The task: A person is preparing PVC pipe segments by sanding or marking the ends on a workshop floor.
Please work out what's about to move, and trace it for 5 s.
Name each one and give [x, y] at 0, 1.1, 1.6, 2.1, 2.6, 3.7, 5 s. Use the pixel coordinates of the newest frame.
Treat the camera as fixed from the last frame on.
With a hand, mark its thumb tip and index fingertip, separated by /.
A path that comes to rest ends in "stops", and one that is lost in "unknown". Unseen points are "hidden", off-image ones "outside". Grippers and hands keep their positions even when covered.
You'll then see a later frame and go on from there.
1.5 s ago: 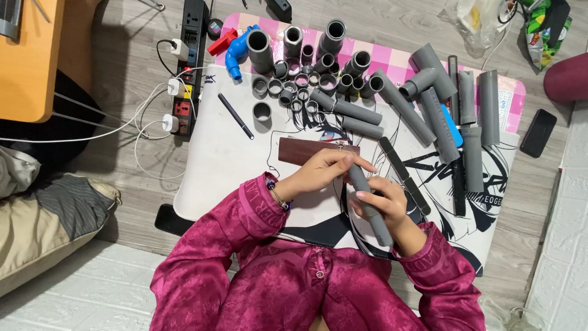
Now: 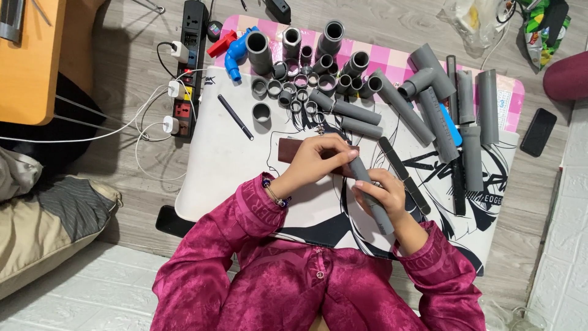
left hand: [352, 156]/[351, 159] [343, 161]/[364, 150] [345, 164]/[362, 152] [343, 162]/[364, 150] [347, 173]/[365, 156] stops
right hand: [355, 186]/[353, 181] [359, 186]/[367, 181] [357, 186]/[367, 182] [358, 185]/[367, 181] [358, 185]/[369, 178] [357, 187]/[367, 180] [361, 183]/[370, 175]

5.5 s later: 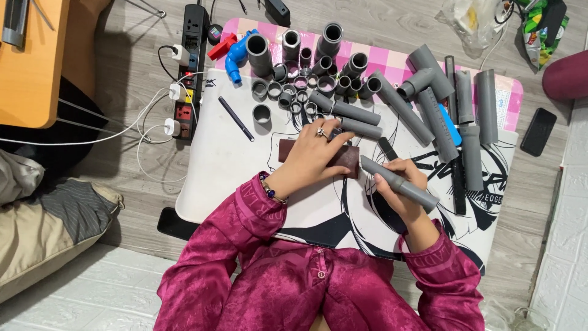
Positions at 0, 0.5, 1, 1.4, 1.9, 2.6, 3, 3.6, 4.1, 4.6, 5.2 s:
grey PVC pipe with angled tip: [399, 183] [380, 187] [384, 191] [380, 190] [381, 191] [384, 185] [376, 178] [385, 180] [378, 181] [405, 193] [442, 165]
left hand: [347, 170]/[351, 133] [343, 181]/[340, 150] [341, 181]/[335, 150] [340, 181]/[337, 148] [341, 179]/[338, 148] [340, 179]/[333, 150] [341, 178]/[334, 150] [343, 182]/[335, 152] [340, 184]/[333, 154] [339, 185]/[330, 159] [343, 184]/[334, 156]
right hand: [375, 174]/[386, 169] [356, 175]/[356, 168] [356, 181]/[361, 176] [348, 178]/[355, 175] [352, 179]/[355, 177] [355, 178]/[357, 175] [353, 173]/[354, 168] [354, 175]/[358, 166] [349, 178]/[351, 170] [370, 187]/[372, 180] [440, 155]/[433, 144]

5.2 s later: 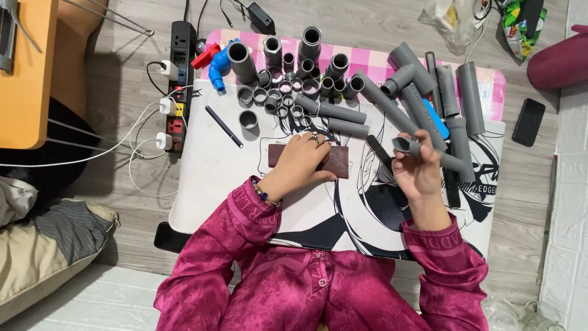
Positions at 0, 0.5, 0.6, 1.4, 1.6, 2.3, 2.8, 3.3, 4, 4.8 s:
grey PVC pipe with angled tip: [429, 154] [402, 170] [392, 173] [371, 176] [371, 176] [378, 174] [373, 177] [367, 175] [372, 174] [366, 171]
right hand: [426, 144]/[419, 134] [374, 167]/[383, 148] [361, 171]/[370, 162] [347, 166]/[348, 163] [347, 165]/[347, 164] [353, 165]/[355, 159] [347, 170]/[349, 165] [345, 166]/[344, 159] [350, 165]/[350, 159] [345, 168]/[344, 163]

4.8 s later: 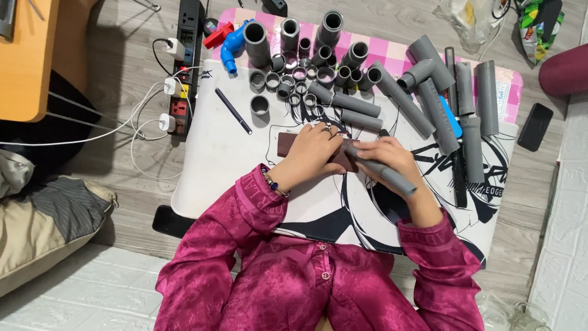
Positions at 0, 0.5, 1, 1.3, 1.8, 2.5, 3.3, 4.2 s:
grey PVC pipe with angled tip: [379, 167] [386, 178] [377, 170] [378, 173] [411, 156] [392, 145] stops
right hand: [358, 163]/[357, 158] [362, 172]/[361, 168] [354, 160]/[352, 156] [354, 163]/[352, 160] [383, 157]/[390, 144] [364, 146]/[370, 143] [367, 146]/[370, 146] [364, 150]/[368, 147]

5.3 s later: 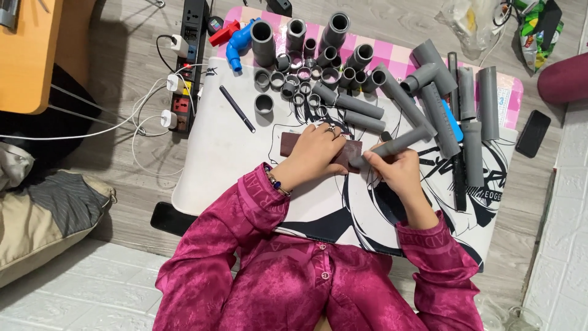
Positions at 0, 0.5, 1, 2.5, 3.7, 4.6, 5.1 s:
grey PVC pipe with angled tip: [391, 147] [390, 147] [403, 168] [397, 170] [391, 145] [388, 151] [389, 153]
right hand: [367, 153]/[370, 154] [367, 152]/[370, 151] [381, 167]/[378, 153] [380, 158]/[382, 145] [366, 154]/[367, 156] [360, 157]/[362, 152] [360, 157]/[363, 152]

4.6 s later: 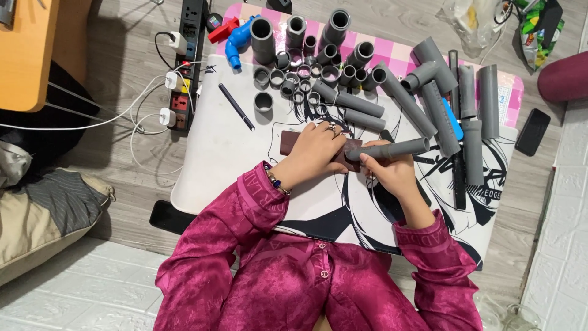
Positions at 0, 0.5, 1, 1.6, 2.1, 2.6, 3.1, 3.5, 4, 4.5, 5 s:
grey PVC pipe with angled tip: [388, 150] [389, 152] [394, 145] [394, 163] [385, 167] [390, 168] [430, 154] [406, 161] [468, 145] [448, 149] [447, 162]
left hand: [345, 173]/[341, 142] [345, 174]/[340, 143] [346, 173]/[342, 142] [346, 173]/[342, 142] [346, 173]/[340, 142] [345, 173]/[339, 142] [358, 169]/[344, 140] [360, 149]/[342, 143] [353, 139]/[347, 137] [355, 139]/[348, 136] [358, 143]/[353, 137]
right hand: [360, 155]/[362, 150] [360, 155]/[363, 150] [370, 154]/[371, 151] [368, 157]/[373, 143] [361, 165]/[360, 157] [364, 164]/[364, 156] [400, 148]/[404, 141] [383, 149]/[386, 142] [467, 136]/[467, 129] [435, 141]/[443, 135] [431, 164]/[429, 155]

